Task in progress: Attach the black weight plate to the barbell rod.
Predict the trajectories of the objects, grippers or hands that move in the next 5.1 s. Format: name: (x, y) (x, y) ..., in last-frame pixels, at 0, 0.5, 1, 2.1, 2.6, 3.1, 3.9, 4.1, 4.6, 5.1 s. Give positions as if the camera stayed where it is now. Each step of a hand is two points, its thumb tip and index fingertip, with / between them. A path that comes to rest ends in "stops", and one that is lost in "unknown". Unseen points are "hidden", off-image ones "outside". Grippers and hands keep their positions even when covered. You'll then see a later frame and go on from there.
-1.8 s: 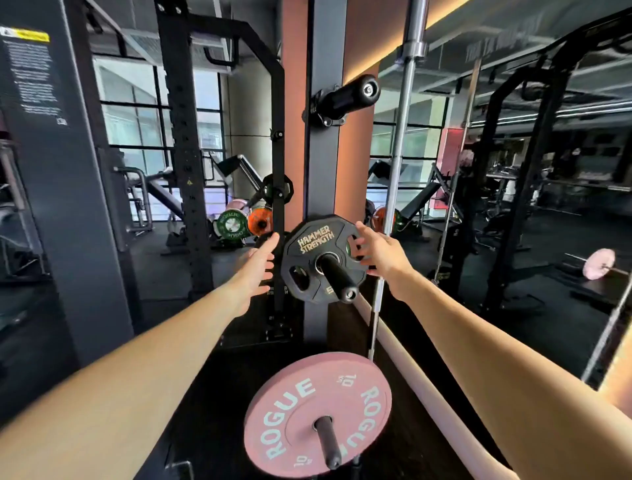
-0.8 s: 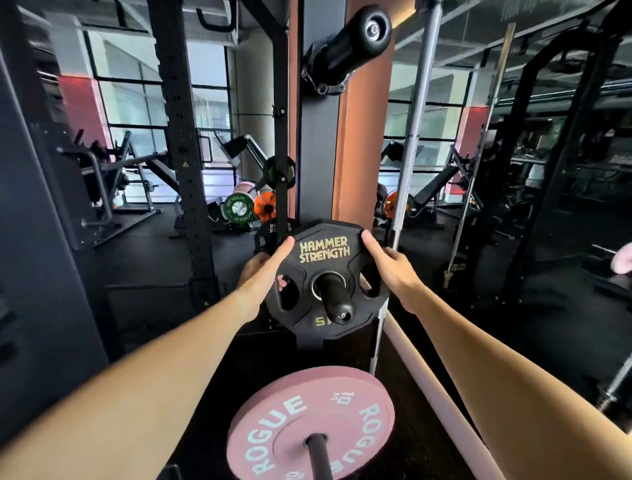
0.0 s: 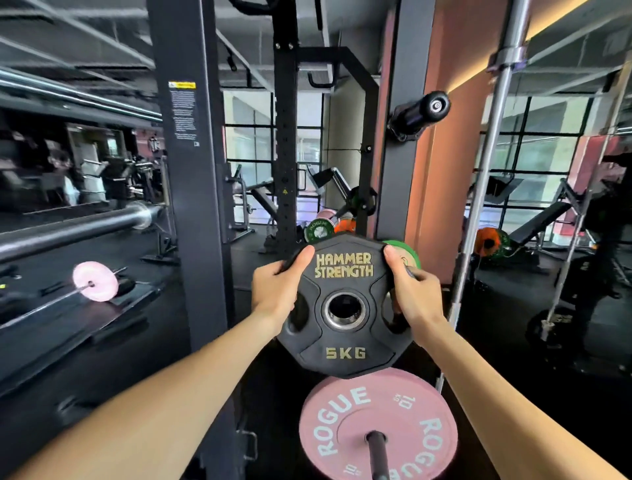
black 5 kg weight plate: (345, 308) (6, 322) outside outside outside outside outside outside outside outside
left hand: (313, 250)/(289, 286) outside outside outside outside outside outside outside outside outside
right hand: (389, 247)/(381, 276) (63, 225)/(123, 276) outside outside outside outside outside outside outside outside

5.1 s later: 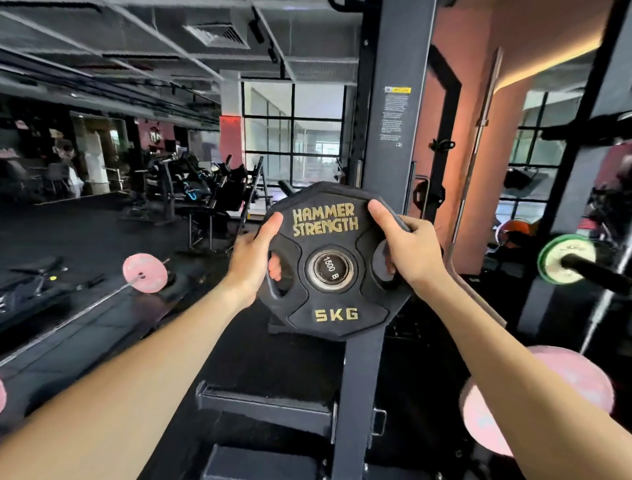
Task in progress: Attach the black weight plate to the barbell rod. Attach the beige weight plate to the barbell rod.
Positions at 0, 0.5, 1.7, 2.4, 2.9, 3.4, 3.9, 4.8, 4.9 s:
black 5 kg weight plate: (331, 266) (335, 241) (337, 209) stops
small beige weight plate: (568, 260) (568, 260) (568, 260) (568, 260) (568, 260) (568, 260) (571, 259) (598, 277) (607, 282)
left hand: (282, 214)/(289, 248) (304, 195)/(292, 226) (319, 178)/(312, 191) (405, 204)/(393, 205) (570, 256)/(554, 257) (614, 278)/(596, 269) (572, 261)/(551, 249) (600, 268)/(586, 269) (607, 271)/(595, 272)
right hand: (369, 202)/(387, 242) (373, 198)/(381, 237) (364, 182)/(366, 204) (431, 228)/(431, 226) outside outside (591, 255)/(590, 248) (617, 266)/(611, 269) (627, 270)/(621, 273)

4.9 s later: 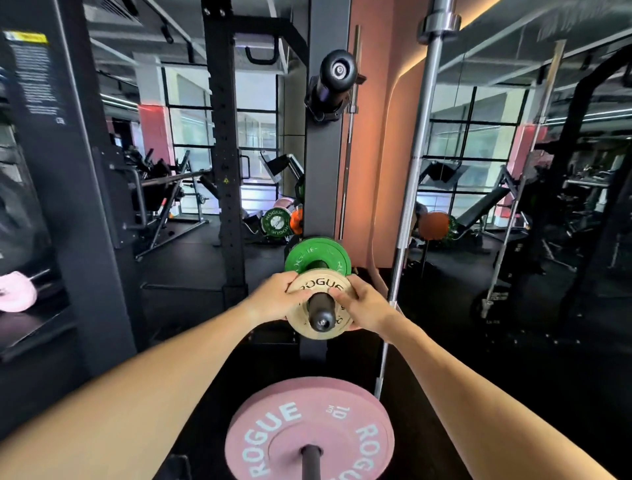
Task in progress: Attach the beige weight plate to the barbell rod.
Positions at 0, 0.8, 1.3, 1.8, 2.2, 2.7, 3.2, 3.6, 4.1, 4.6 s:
small beige weight plate: (320, 304) outside outside outside outside outside outside outside outside outside
left hand: (310, 291)/(305, 292) outside outside outside outside outside outside outside outside outside
right hand: (331, 289)/(336, 292) outside outside outside outside outside outside outside outside outside

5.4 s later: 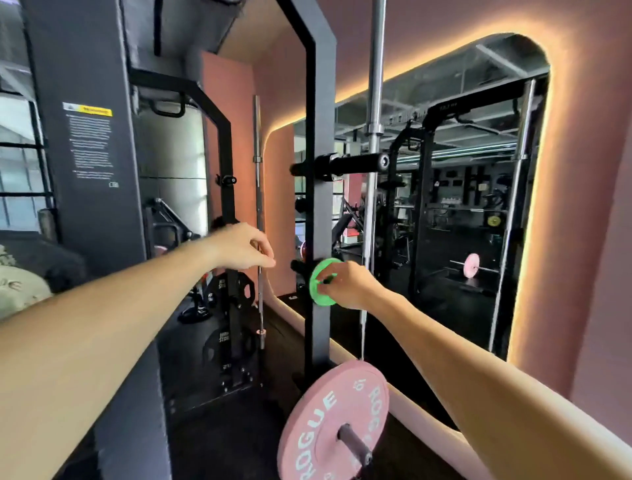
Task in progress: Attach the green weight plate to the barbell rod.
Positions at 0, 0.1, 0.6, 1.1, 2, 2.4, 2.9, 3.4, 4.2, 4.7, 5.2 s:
small green weight plate: (328, 282) (328, 282) (328, 282) (326, 283) (378, 295) (284, 353) outside outside outside outside outside
left hand: (276, 262)/(274, 263) (307, 272)/(305, 272) (334, 289)/(331, 286) (319, 286)/(311, 285) (366, 282)/(362, 286) (260, 338)/(245, 343) outside outside outside outside outside
right hand: (320, 286)/(315, 283) (345, 287)/(340, 283) (364, 284)/(360, 279) (334, 272)/(332, 257) (384, 279)/(384, 274) (291, 322)/(290, 314) outside outside outside outside outside/(17, 254)

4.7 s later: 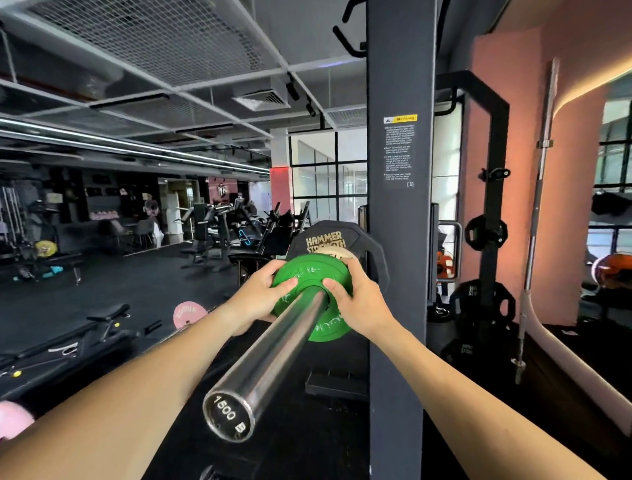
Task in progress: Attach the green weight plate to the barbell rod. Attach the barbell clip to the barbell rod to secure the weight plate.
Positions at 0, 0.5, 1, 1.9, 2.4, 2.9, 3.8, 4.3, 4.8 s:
small green weight plate: (315, 296) (329, 279) stops
left hand: (296, 280)/(298, 271) (312, 268)/(293, 238) (307, 261)/(298, 238) outside outside outside outside outside outside
right hand: (328, 279)/(334, 260) (336, 265)/(350, 239) (342, 259)/(348, 237) outside outside outside outside outside outside

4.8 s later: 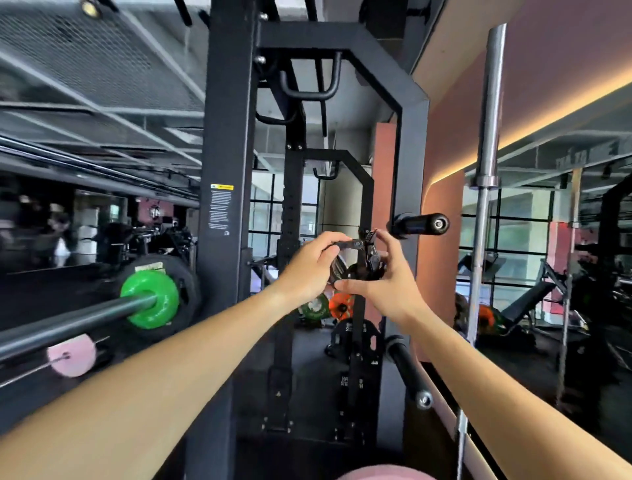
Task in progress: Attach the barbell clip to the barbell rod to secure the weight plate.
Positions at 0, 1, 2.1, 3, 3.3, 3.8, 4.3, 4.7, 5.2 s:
black barbell clip: (355, 262) outside (65, 320) (125, 293) (125, 295) (122, 296) (115, 294) hidden hidden
left hand: (326, 246)/(344, 239) outside (37, 314)/(56, 307) (119, 295)/(131, 291) (120, 296)/(132, 292) (120, 294)/(133, 290) (159, 280)/(171, 277) (277, 348)/(291, 345) (543, 468)/(552, 461)
right hand: (332, 289)/(363, 232) outside (66, 342)/(98, 298) (137, 314)/(142, 274) (133, 319)/(158, 286) (138, 315)/(158, 298) (197, 315)/(209, 303) (326, 388)/(342, 373) outside

